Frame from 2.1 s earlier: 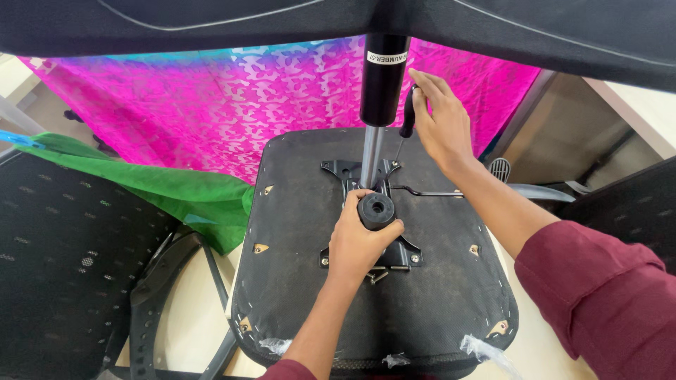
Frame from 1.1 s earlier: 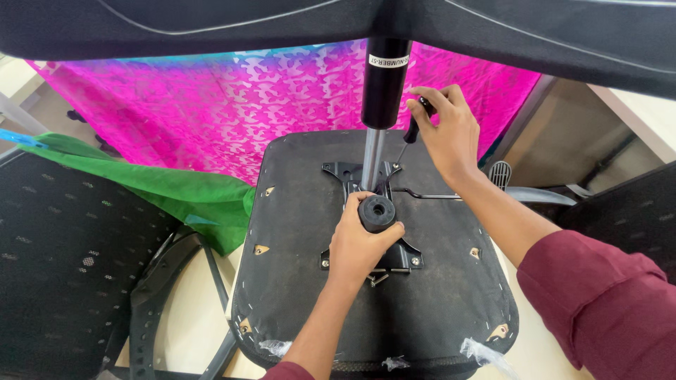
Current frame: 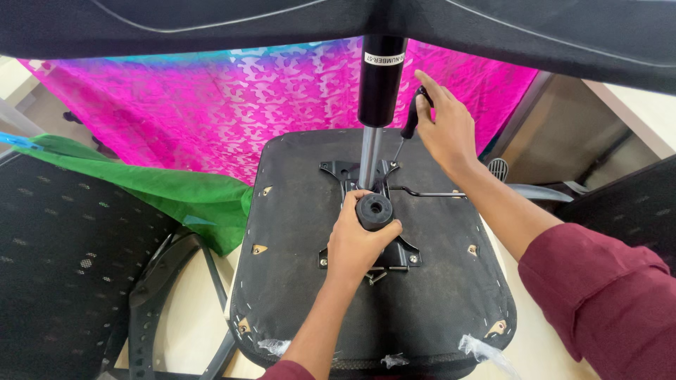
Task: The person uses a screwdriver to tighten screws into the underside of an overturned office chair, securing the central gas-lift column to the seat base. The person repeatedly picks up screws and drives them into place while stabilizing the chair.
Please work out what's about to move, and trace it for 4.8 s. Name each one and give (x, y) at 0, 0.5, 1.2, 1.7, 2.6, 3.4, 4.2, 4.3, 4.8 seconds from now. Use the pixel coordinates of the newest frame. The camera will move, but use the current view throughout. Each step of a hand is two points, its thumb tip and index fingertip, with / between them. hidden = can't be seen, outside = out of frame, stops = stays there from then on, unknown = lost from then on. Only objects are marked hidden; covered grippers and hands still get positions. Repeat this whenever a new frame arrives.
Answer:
right hand: (417, 95)/(417, 68) (412, 102)/(415, 89) (418, 95)/(415, 74) (417, 99)/(413, 77) (414, 104)/(410, 76) (408, 103)/(406, 85) (411, 102)/(407, 77) (412, 96)/(409, 70) (417, 105)/(415, 85)

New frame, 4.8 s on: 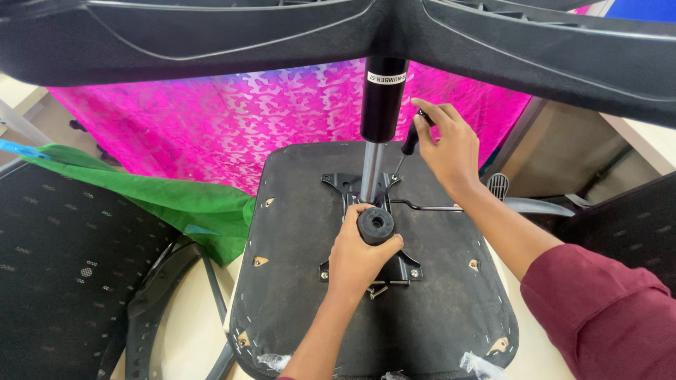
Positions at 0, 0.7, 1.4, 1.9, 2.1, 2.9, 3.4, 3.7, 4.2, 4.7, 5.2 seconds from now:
black-handled screwdriver: (411, 141) (412, 141) (410, 141) (410, 141) (412, 141) (451, 151) (438, 183) (427, 198) (368, 196) (393, 193) (418, 211)
silver screw: hidden hidden hidden hidden hidden hidden (338, 302) (337, 297) (316, 253) (299, 217) (315, 180)
left hand: (398, 239)/(374, 214) (399, 239)/(375, 215) (398, 240)/(376, 215) (397, 239)/(375, 215) (397, 239)/(375, 214) (402, 244)/(375, 215) (340, 291)/(322, 277) (343, 300)/(334, 289) (338, 286)/(331, 281) (306, 211)/(309, 204) (311, 182)/(308, 179)
right hand: (418, 120)/(416, 101) (420, 116)/(417, 94) (418, 112)/(416, 89) (412, 116)/(418, 106) (404, 117)/(428, 115) (447, 125)/(466, 135) (432, 190)/(466, 185) (426, 224)/(467, 206) (365, 213)/(385, 195) (402, 198)/(419, 192) (442, 212)/(458, 205)

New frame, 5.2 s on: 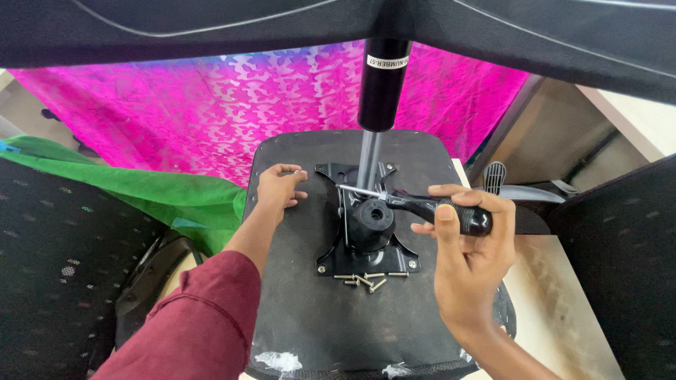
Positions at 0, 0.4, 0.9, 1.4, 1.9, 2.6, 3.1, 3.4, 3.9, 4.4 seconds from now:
black-handled screwdriver: (418, 206) (407, 207) (401, 208) stops
silver screw: (307, 173) (312, 168) (317, 165) stops
left hand: (303, 175)/(299, 171) (305, 168)/(306, 167) (313, 164)/(316, 163) (317, 161)/(320, 163) (319, 161)/(322, 162) (319, 167)/(326, 163) (318, 166)/(322, 162) (328, 163)/(316, 148) (321, 167)/(315, 140) (314, 160)/(328, 155)
right hand: (444, 207)/(460, 199) (432, 207)/(446, 199) (425, 211)/(439, 201) (422, 214)/(434, 206) stops

